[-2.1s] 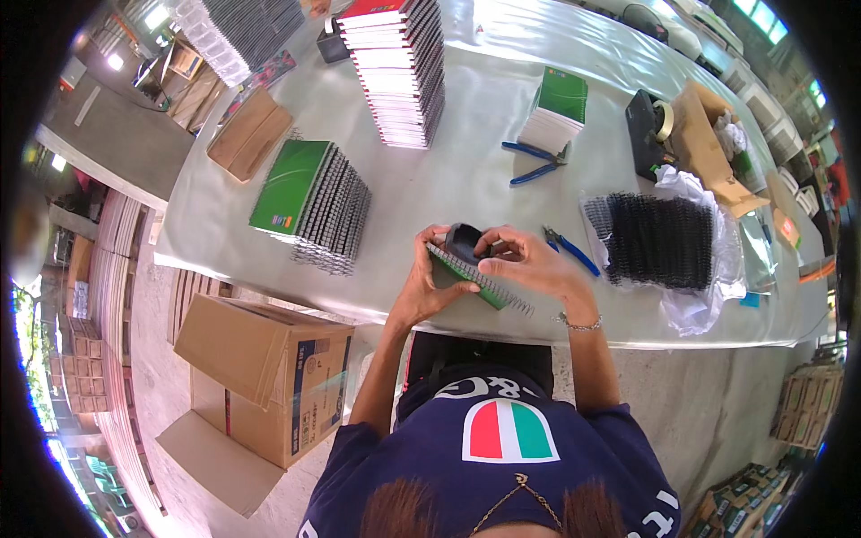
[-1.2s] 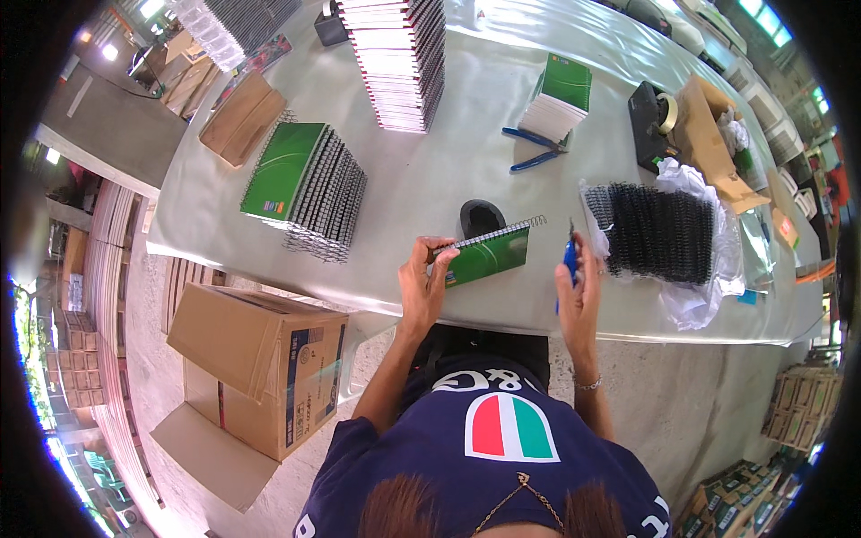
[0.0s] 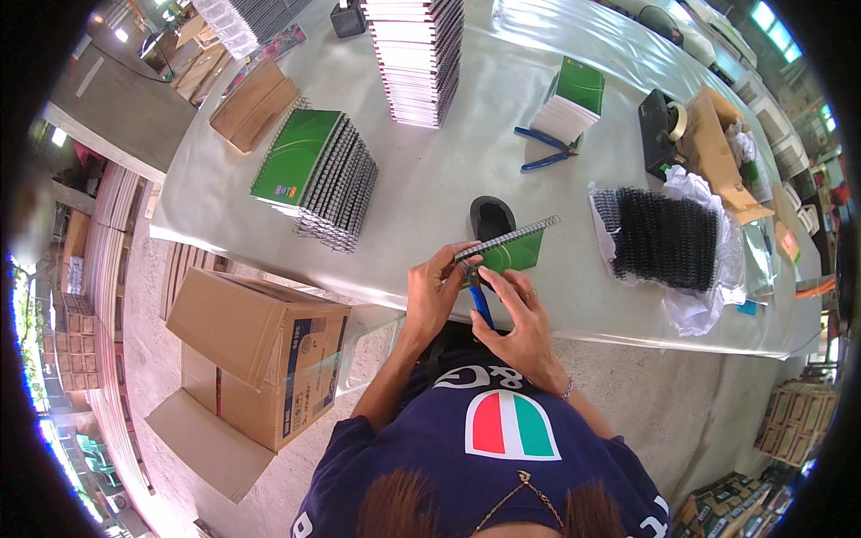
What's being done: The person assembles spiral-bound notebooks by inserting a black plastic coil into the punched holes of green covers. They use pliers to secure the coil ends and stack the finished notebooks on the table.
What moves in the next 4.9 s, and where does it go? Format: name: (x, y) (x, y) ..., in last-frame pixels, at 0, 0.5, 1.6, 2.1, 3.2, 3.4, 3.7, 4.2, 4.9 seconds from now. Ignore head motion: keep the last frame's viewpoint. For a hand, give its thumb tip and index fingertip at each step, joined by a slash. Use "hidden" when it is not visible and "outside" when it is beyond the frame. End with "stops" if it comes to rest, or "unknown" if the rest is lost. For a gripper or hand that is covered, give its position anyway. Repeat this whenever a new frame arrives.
green spiral notebook: (510, 250) (507, 250) (269, 156) (303, 169) (296, 151) stops
green spiral notebook: (580, 85) (580, 85) (580, 85) (580, 85) (602, 88) (572, 101) (543, 235) (465, 272) (477, 283)
blue-handled pliers: (482, 293) (505, 308) (570, 253) (572, 247) (577, 256) stops
left hand: (463, 262)/(471, 242) (465, 264)/(475, 242) (285, 86)/(318, 79) (343, 112)/(365, 116) (466, 119)/(500, 99) (523, 156)/(569, 127) (507, 232)/(527, 221) (446, 288)/(467, 281) (508, 306)/(478, 280)
right hand: (478, 315)/(486, 268) (519, 296)/(484, 286) (564, 260)/(568, 239) (568, 251)/(570, 234) (603, 111)/(614, 107) (597, 141)/(601, 121) (593, 238)/(594, 215) (693, 274)/(706, 262) (691, 277)/(701, 266)

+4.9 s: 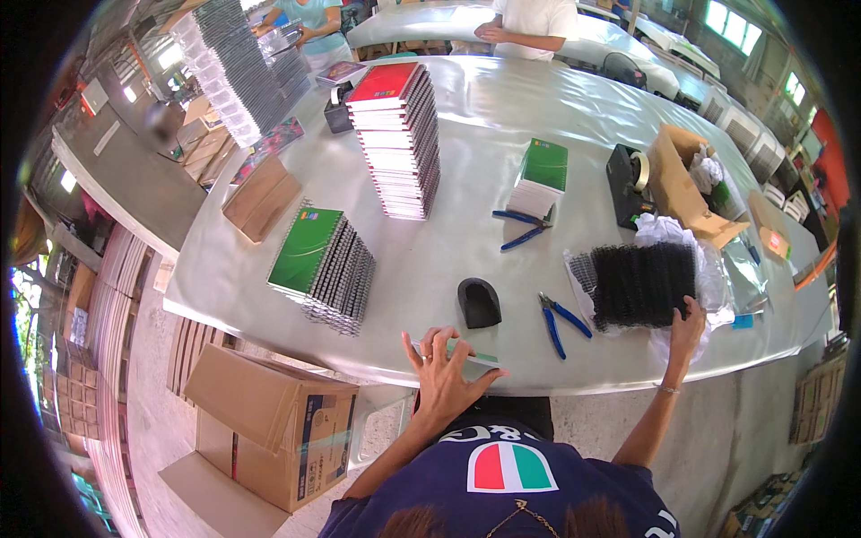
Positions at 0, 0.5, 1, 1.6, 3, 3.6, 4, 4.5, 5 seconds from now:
left hand: (500, 372)/(471, 352) (501, 361)/(473, 351) (502, 361)/(476, 350) (504, 357)/(479, 347) (501, 358)/(490, 344) (503, 358)/(490, 342) (500, 360)/(489, 345) (498, 355)/(491, 340) (495, 351)/(492, 333)
right hand: (678, 312)/(687, 299) (665, 305)/(676, 298) (676, 305)/(681, 303) (674, 304)/(680, 301) (514, 352)/(508, 341) (517, 349)/(507, 341) (521, 349)/(509, 341) (515, 355)/(509, 338) (511, 349)/(515, 337)

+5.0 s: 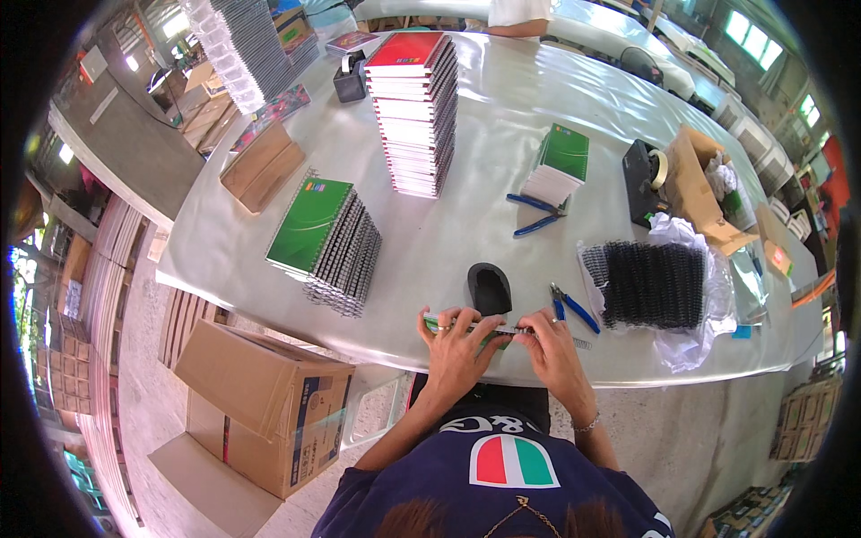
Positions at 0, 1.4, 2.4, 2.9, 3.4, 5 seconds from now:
green spiral notebook: (471, 331) (454, 330) (452, 334) (459, 339) (442, 332) (468, 335)
black rounded rubber pad: (488, 288) (504, 311) (517, 355) (507, 321) (489, 350) (462, 303)
black plastic spiral coil: (541, 335) (529, 360) (512, 366) (503, 369) hidden (506, 347)
left hand: (502, 340)/(500, 321) (474, 342)/(439, 308) (473, 348)/(442, 312) (469, 349)/(442, 316) (452, 341)/(440, 319) (453, 331)/(438, 307)
right hand: (520, 340)/(524, 327) (522, 346)/(497, 314) (528, 391)/(501, 343) (504, 350)/(494, 302) (493, 369)/(478, 318) (480, 335)/(472, 320)

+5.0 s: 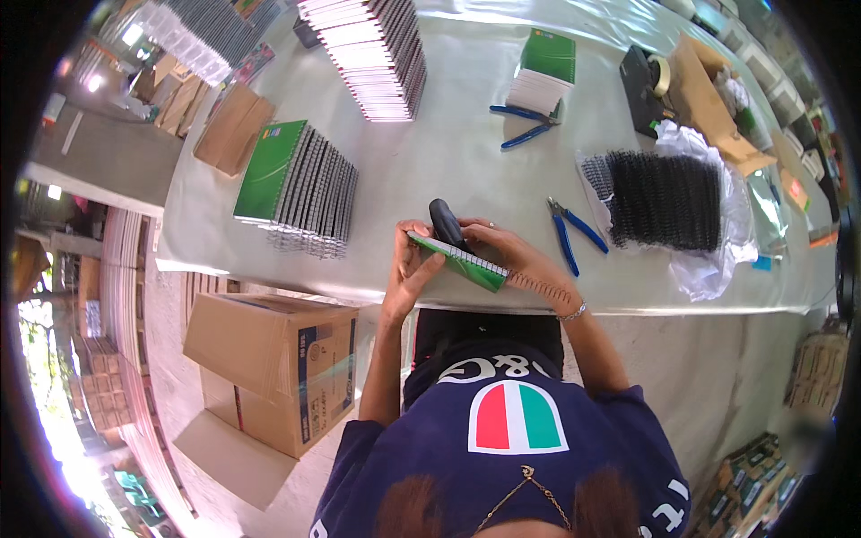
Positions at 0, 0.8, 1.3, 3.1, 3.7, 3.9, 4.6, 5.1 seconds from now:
green spiral notebook: (460, 262) (456, 257) (456, 255) (456, 267) (451, 261) (467, 254) (484, 249) (493, 251)
black rounded rubber pad: (448, 226) (507, 237) (509, 237) (468, 220) (453, 233) (507, 185) (524, 193) (524, 193)
blue-handled pliers: (569, 229) (569, 229) (569, 229) (569, 229) (569, 229) (569, 229) (553, 266) (473, 290)
black plastic spiral coil: (503, 273) (469, 238) (466, 237) (474, 266) (465, 260) (475, 237) (492, 232) (499, 238)
left hand: (443, 258)/(425, 233) (451, 243)/(445, 225) (451, 246)/(443, 224) (433, 263)/(423, 213) (435, 257)/(425, 209) (444, 246)/(436, 223) (459, 253)/(462, 235) (462, 257)/(469, 242)
right hand: (473, 261)/(463, 245) (529, 280)/(506, 265) (519, 287)/(503, 254) (461, 252)/(465, 243) (465, 235)/(463, 229) (508, 211)/(514, 187) (542, 268)/(566, 233) (469, 309)/(482, 269)

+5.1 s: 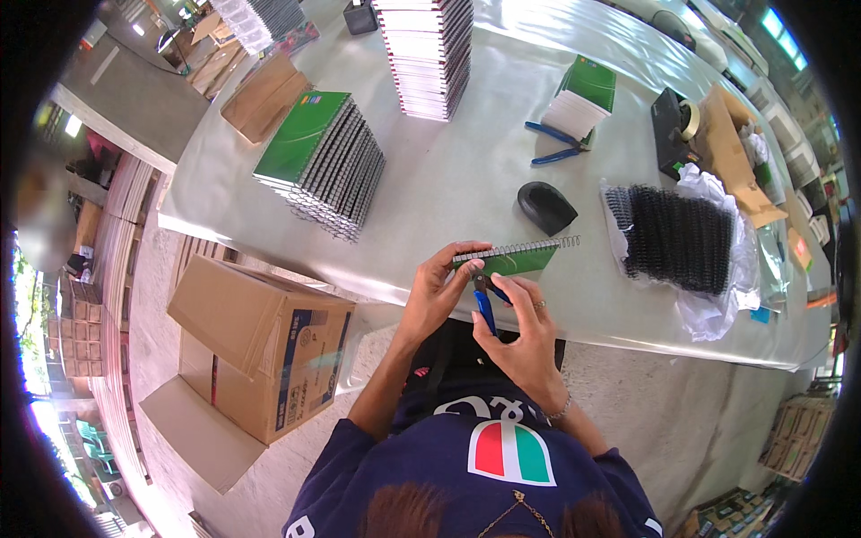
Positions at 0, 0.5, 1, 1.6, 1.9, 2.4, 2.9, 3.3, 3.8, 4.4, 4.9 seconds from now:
green spiral notebook: (511, 260) (511, 256) (436, 220) (285, 131) (301, 134) stops
green spiral notebook: (591, 82) (591, 82) (591, 82) (591, 82) (591, 82) (591, 82) (581, 100) (513, 250) (490, 258) stops
blue-handled pliers: (487, 296) (475, 298) (564, 270) (592, 255) stops
black plastic spiral coil: (517, 249) (511, 246) (434, 188) (269, 108) (277, 117) hidden hidden hidden hidden (276, 124) (276, 124)
left hand: (478, 263)/(486, 249) (464, 273)/(482, 249) (391, 239)/(387, 211) (251, 135)/(247, 145) (264, 146)/(261, 157) (247, 156)/(234, 156) (408, 175)/(385, 148) (484, 245)/(495, 234) (476, 268)/(482, 248) (536, 282)/(498, 253) (538, 275)/(498, 253)
right hand: (478, 316)/(498, 276) (471, 316)/(484, 282) (553, 286)/(556, 260) (594, 238)/(595, 218) (608, 186)/(607, 168) (600, 94)/(618, 105) (601, 136)/(608, 120) (658, 253)/(669, 233) (703, 273)/(709, 269) (726, 276)/(729, 276) (729, 277)/(732, 275)

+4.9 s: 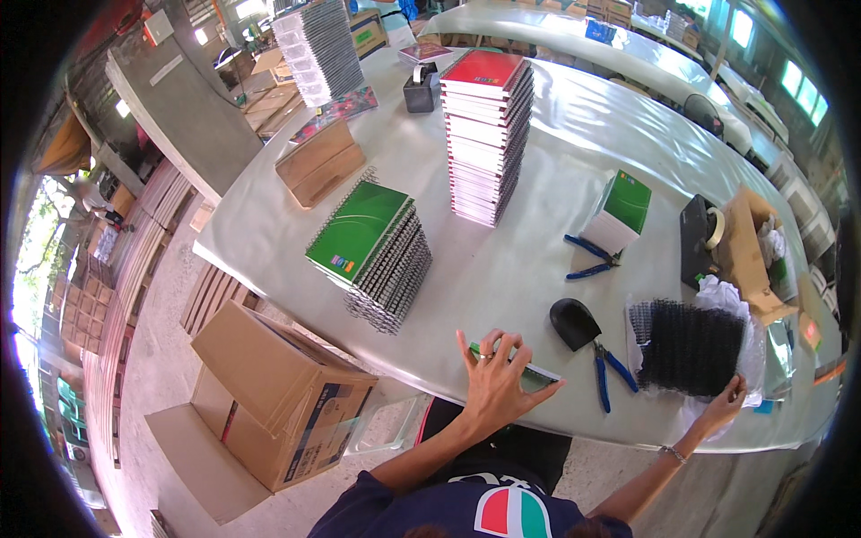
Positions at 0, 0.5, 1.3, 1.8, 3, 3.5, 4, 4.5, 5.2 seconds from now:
green spiral notebook: (518, 369) (513, 365) (517, 361) (519, 350) (491, 352) (485, 350) (486, 355) (480, 349) (483, 347)
black rounded rubber pad: (574, 324) (574, 324) (574, 324) (574, 324) (556, 361) (542, 370) (544, 358) (529, 376) (520, 350)
black plastic spiral coil: hidden (654, 387) (574, 381) (594, 369) (552, 395) (554, 418) (539, 397) (548, 413) (528, 390)
left hand: (558, 383)/(526, 360) (544, 383)/(524, 366) (540, 378)/(524, 360) (523, 363)/(510, 328) (508, 370)/(475, 325) (504, 373)/(472, 327) (502, 372)/(474, 331) (498, 369)/(474, 332) (505, 374)/(477, 312)
right hand: (735, 378)/(739, 376) (678, 369)/(680, 350) (566, 382)/(566, 374) (565, 368)/(569, 363) (569, 397)/(558, 375) (549, 413)/(542, 380) (552, 415)/(541, 385) (536, 399)/(533, 375) (532, 400)/(529, 379)

